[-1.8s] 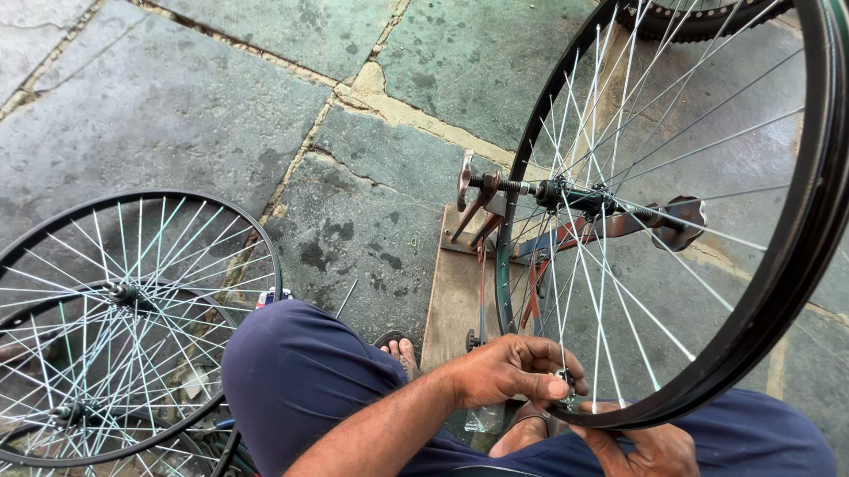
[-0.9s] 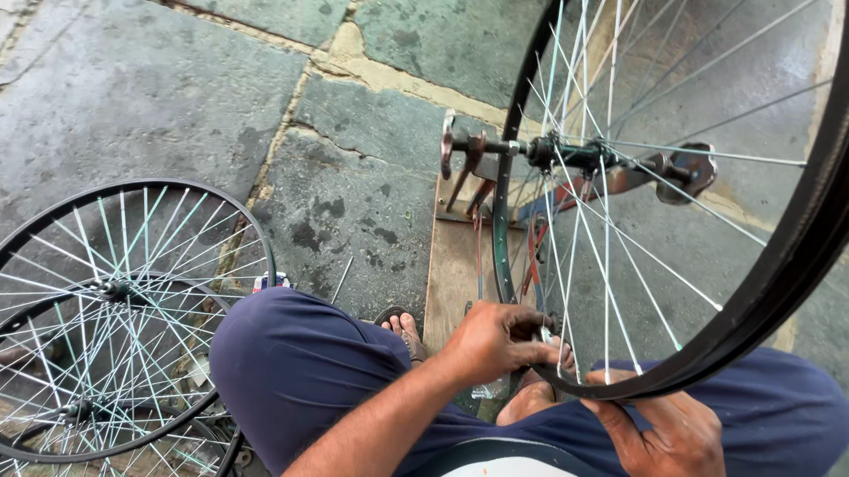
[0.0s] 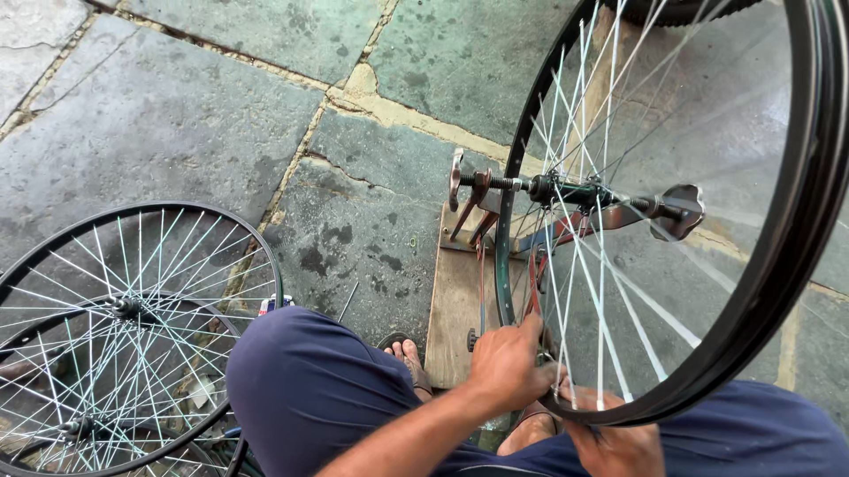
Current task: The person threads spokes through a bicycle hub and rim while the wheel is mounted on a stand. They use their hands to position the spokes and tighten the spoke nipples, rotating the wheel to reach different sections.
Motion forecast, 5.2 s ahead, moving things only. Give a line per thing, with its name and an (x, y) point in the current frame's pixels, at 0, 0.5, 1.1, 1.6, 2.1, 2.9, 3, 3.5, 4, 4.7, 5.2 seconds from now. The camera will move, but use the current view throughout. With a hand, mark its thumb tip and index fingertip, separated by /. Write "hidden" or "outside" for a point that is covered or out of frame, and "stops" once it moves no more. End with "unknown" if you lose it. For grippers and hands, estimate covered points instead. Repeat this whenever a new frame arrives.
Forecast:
round silver spoke wrench: (545, 360) (565, 382) (533, 349) (539, 350) (554, 368) (541, 360) (536, 350) (546, 364) (562, 350) (579, 335) (558, 359)
left hand: (559, 370)/(535, 337) (561, 395)/(581, 377) (544, 363)/(544, 339) (549, 361)/(545, 343) (545, 364)/(564, 339) (558, 379)/(532, 357) (558, 354)/(529, 326) (553, 385)/(546, 353) (595, 322)/(551, 266) (548, 304)/(533, 252) (547, 315)/(545, 305)
right hand: (562, 412)/(568, 388) (593, 422)/(601, 403) (599, 416)/(612, 396) (590, 424)/(600, 402) (599, 419)/(609, 399) (576, 419)/(586, 398) (562, 417)/(569, 397) (579, 384)/(577, 369) (547, 354)/(537, 340) (578, 349)/(579, 319) (560, 367)/(556, 335)

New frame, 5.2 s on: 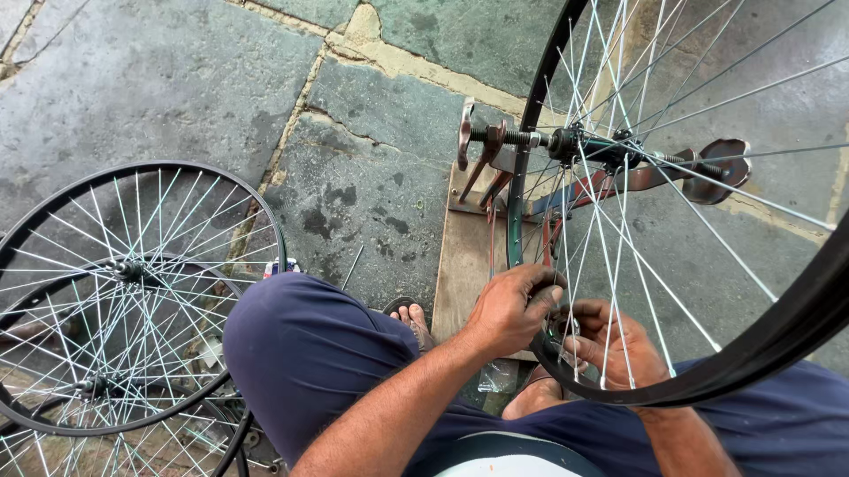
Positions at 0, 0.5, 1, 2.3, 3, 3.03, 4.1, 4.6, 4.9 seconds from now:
black-rimmed spoked bicycle wheel: (600, 148) (601, 145) (600, 149) (597, 142) (593, 157) (593, 153) (589, 161) (644, 157) (601, 159)
left hand: (558, 294)/(556, 282) (560, 335)/(559, 302) (571, 349)/(564, 324) (551, 343)/(580, 328) (577, 366)/(554, 332) (573, 355)/(549, 320) (580, 365)/(582, 333) (637, 383)/(630, 339) (554, 388)/(566, 357)
right hand: (570, 345)/(567, 312) (565, 347)/(561, 315) (587, 388)/(593, 370) (592, 387)/(603, 371) (583, 399)/(591, 378) (578, 394)/(585, 375) (598, 388)/(594, 367) (562, 322)/(554, 297) (582, 316)/(574, 306)

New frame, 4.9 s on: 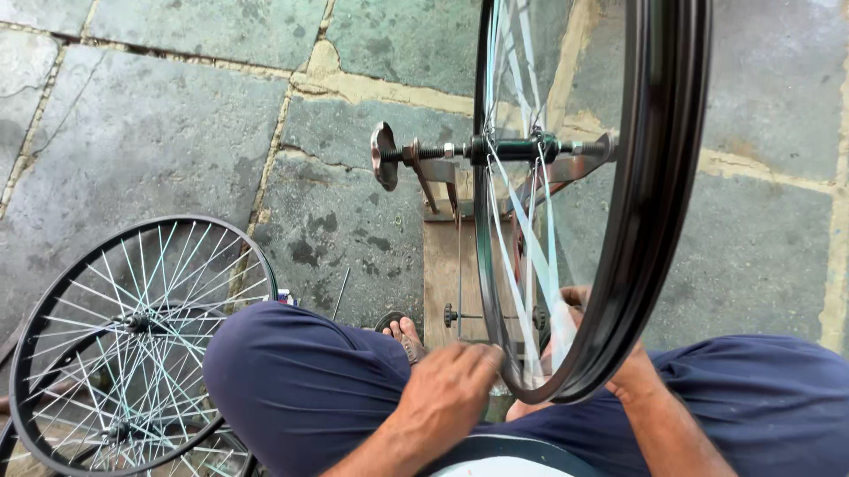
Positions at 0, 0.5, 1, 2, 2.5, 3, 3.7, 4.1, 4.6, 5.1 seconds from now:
black-rimmed spoked bicycle wheel: (515, 148) (512, 147) (512, 145) (511, 146) (510, 145) (511, 145) (524, 116) (531, 108) (531, 109) (498, 113)
round silver spoke wrench: hidden hidden hidden hidden hidden hidden (542, 287) (524, 292) (524, 300) (501, 324)
left hand: (503, 389)/(507, 357) (499, 386)/(499, 354) (503, 392)/(497, 357) (505, 384)/(502, 361) (500, 387)/(495, 358) (500, 384)/(499, 357) (511, 274)/(487, 227) (511, 266)/(495, 228) (526, 310)/(519, 293) (492, 329)/(521, 309)
right hand: (559, 304)/(553, 295) (547, 309)/(543, 305) (539, 307)/(539, 302) (536, 320)/(533, 302) (537, 316)/(534, 300) (536, 296)/(530, 310) (539, 289)/(535, 277) (524, 293)/(522, 273) (537, 322)/(534, 297) (545, 367)/(550, 351)

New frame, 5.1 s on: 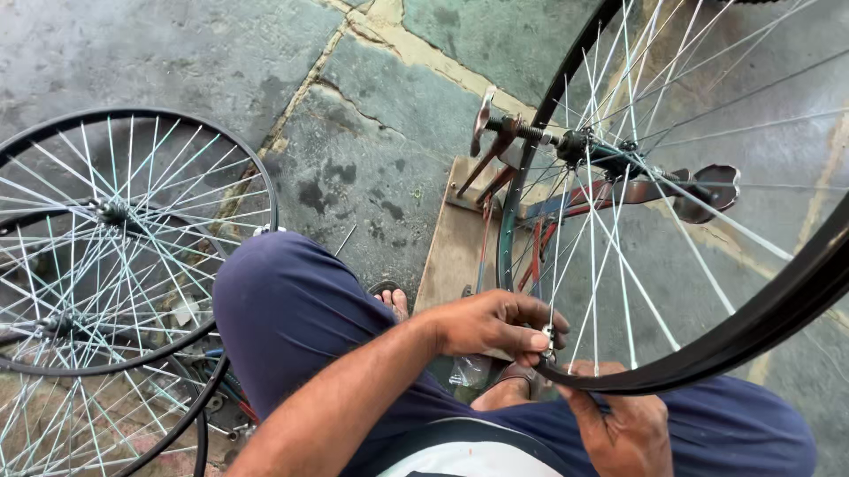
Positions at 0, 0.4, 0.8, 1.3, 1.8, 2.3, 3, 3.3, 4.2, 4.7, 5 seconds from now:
black-rimmed spoked bicycle wheel: (604, 154) (611, 167) (613, 169) (606, 181) (615, 169) (614, 168) (618, 173) (623, 173) (605, 164) (602, 177) (609, 181)
round silver spoke wrench: (548, 341) (545, 337) (547, 328) (551, 355) (534, 327) (543, 340) (527, 316) (535, 333) (560, 354) (562, 363) (542, 347)
left hand: (545, 342)/(564, 333) (562, 345)/(548, 320) (560, 341)/(534, 304) (552, 373)/(549, 357) (540, 347)/(539, 319) (563, 355)/(539, 328) (518, 317)/(527, 297) (526, 331)/(532, 317) (554, 357)/(574, 340) (555, 356)/(584, 343) (559, 365)/(531, 335)
right hand: (567, 392)/(574, 379) (555, 384)/(562, 371) (549, 383)/(556, 370) (557, 397)/(575, 385) (567, 391)/(586, 388) (557, 386)/(570, 376) (581, 402)/(598, 387) (592, 407)/(614, 388) (585, 406)/(596, 391) (588, 409)/(601, 392) (558, 399)/(570, 382)

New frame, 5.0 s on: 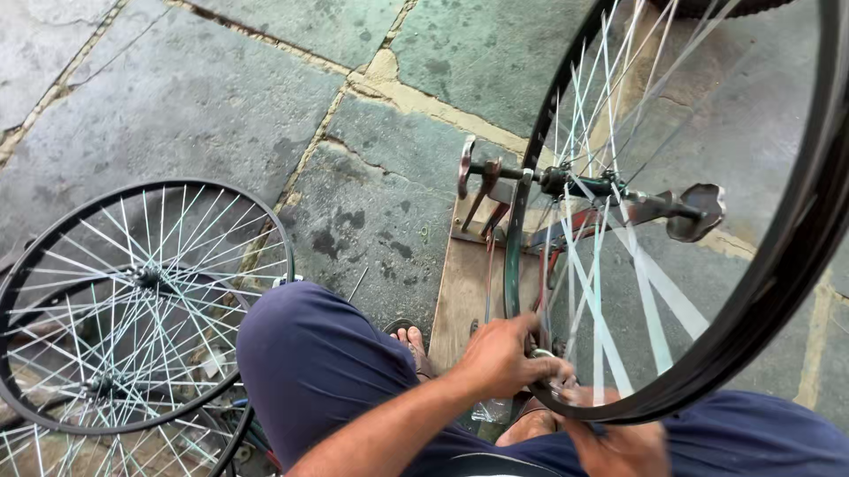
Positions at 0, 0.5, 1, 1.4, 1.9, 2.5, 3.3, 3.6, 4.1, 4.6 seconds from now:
black-rimmed spoked bicycle wheel: (585, 186) (584, 201) (596, 197) (638, 197) (587, 190) (586, 192) (608, 189) (586, 186) (581, 181) (592, 168)
round silver spoke wrench: (541, 356) (568, 390) (534, 353) (578, 343) hidden hidden hidden hidden (569, 333) (562, 335)
left hand: (559, 373)/(531, 345) (562, 391)/(577, 362) (544, 351)/(540, 321) (612, 397)/(593, 345) (533, 404)/(538, 373) (532, 412)/(541, 382) (607, 427)/(584, 405) (528, 398)/(534, 374) (529, 289)/(509, 270) (559, 317)/(532, 287)
right hand: (562, 408)/(571, 390) (595, 440)/(597, 396) (541, 369)/(531, 339) (579, 337)/(567, 326) (581, 349)/(575, 347) (554, 345)/(547, 343) (556, 341)/(550, 345) (556, 338)/(548, 344) (572, 332)/(573, 321) (567, 340)/(560, 319)

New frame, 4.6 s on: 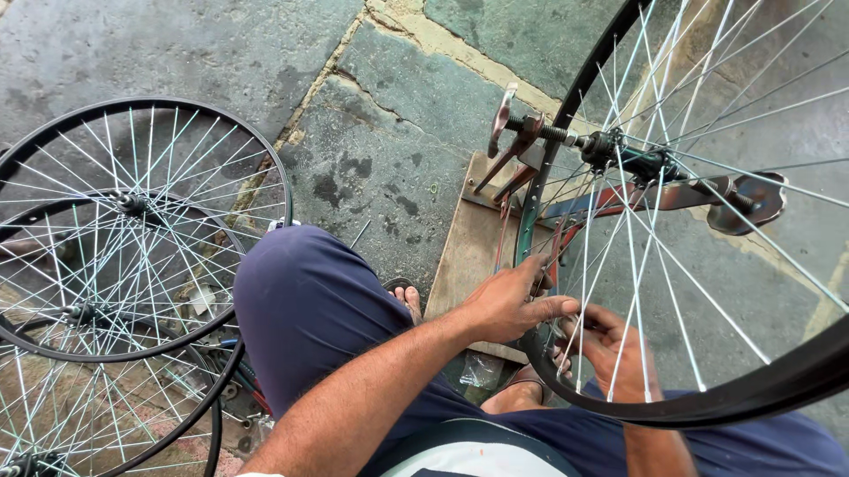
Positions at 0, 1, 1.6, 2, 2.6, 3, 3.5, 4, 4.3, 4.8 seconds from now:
black-rimmed spoked bicycle wheel: (633, 158) (635, 152) (632, 149) (631, 148) (629, 162) (610, 168) (611, 170) (628, 162) (630, 154) (631, 150)
round silver spoke wrench: (564, 327) (565, 333) (561, 338) (566, 330) (614, 334) (608, 361) (599, 364) (572, 338) (564, 338) (587, 332)
left hand: (572, 310)/(543, 275) (575, 310)/(550, 258) (561, 329)/(559, 314) (564, 308)/(566, 290) (564, 319)/(566, 303) (546, 318)/(551, 304) (548, 320)/(550, 307) (561, 319)/(564, 303) (564, 314)/(565, 298) (563, 313)/(565, 295)
right hand: (569, 332)/(565, 311) (575, 337)/(570, 313) (569, 351)/(574, 320) (581, 338)/(575, 313) (615, 334)/(607, 311) (614, 358)/(604, 339) (620, 367)/(595, 341) (575, 338)/(571, 323) (568, 349)/(568, 319) (587, 329)/(583, 309)

